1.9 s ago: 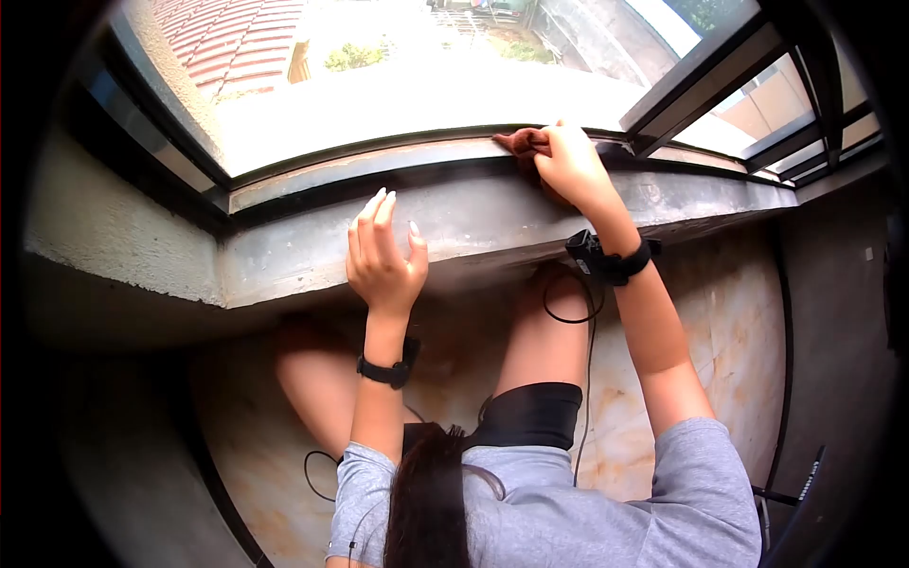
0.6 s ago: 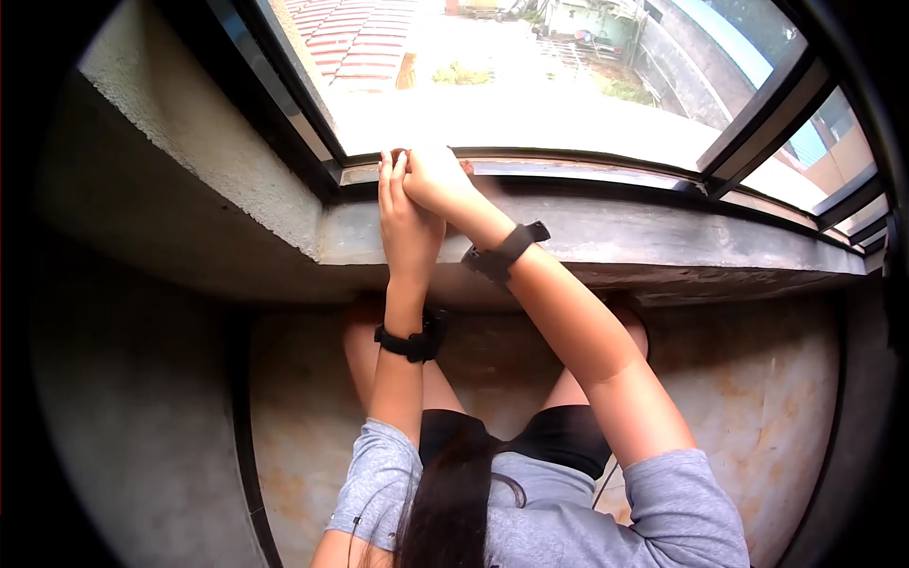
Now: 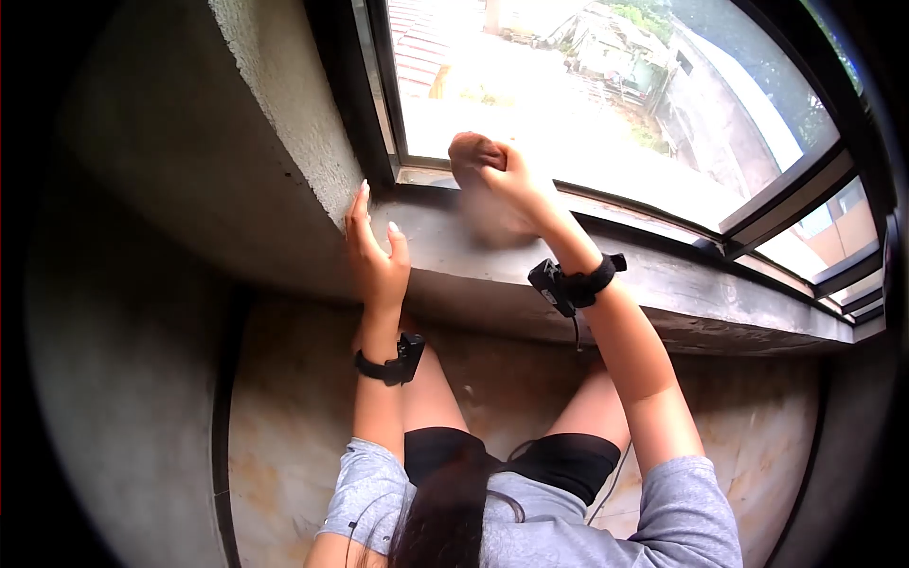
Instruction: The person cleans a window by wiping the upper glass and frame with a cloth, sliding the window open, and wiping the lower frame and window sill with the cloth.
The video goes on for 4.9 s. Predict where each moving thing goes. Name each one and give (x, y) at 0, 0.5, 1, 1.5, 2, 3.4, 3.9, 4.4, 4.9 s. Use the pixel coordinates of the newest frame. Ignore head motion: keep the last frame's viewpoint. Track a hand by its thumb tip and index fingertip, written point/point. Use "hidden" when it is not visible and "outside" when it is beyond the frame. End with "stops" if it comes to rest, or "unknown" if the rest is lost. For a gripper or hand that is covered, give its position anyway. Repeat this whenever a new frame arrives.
brown cloth: (484, 182) (431, 190) (436, 180) (452, 203) (422, 181) (411, 178) (531, 217) (456, 194) (545, 210)
left hand: (388, 228)/(367, 187) (404, 229)/(385, 193) (407, 233)/(388, 196) (400, 235)/(383, 198) (405, 234)/(391, 199) (406, 236)/(390, 203) (408, 236)/(395, 201) (416, 219)/(387, 184) (546, 255)/(550, 206)
right hand: (483, 163)/(470, 151) (424, 188)/(417, 186) (430, 178)/(424, 162) (453, 189)/(441, 168) (422, 179)/(416, 171) (408, 180)/(407, 169) (556, 219)/(553, 215) (408, 186)/(409, 174) (574, 220)/(571, 210)

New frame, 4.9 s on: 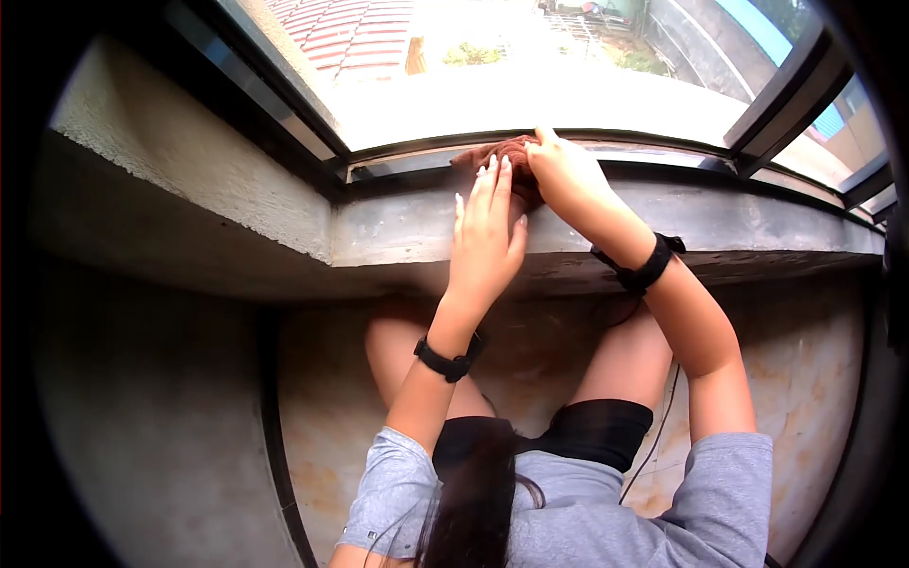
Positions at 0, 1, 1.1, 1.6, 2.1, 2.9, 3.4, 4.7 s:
brown cloth: (508, 168) (588, 159) (589, 157) (635, 162) (644, 169) (729, 219) (727, 183) (774, 204)
right hand: (545, 171)/(538, 160) (630, 188)/(605, 160) (622, 192)/(607, 162) (659, 176)/(654, 155) (668, 179)/(657, 155) (758, 233)/(746, 209) (750, 202)/(743, 175) (774, 225)/(785, 208)

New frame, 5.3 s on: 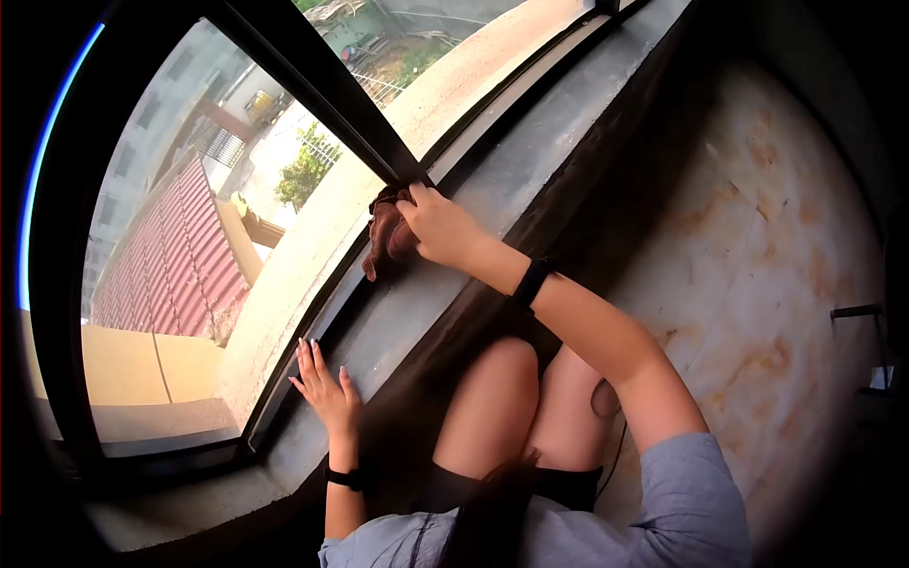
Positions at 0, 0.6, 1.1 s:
brown cloth: (392, 230) (544, 101) (636, 23)
right hand: (420, 235)/(404, 205) (563, 99)/(547, 94) (652, 20)/(642, 14)

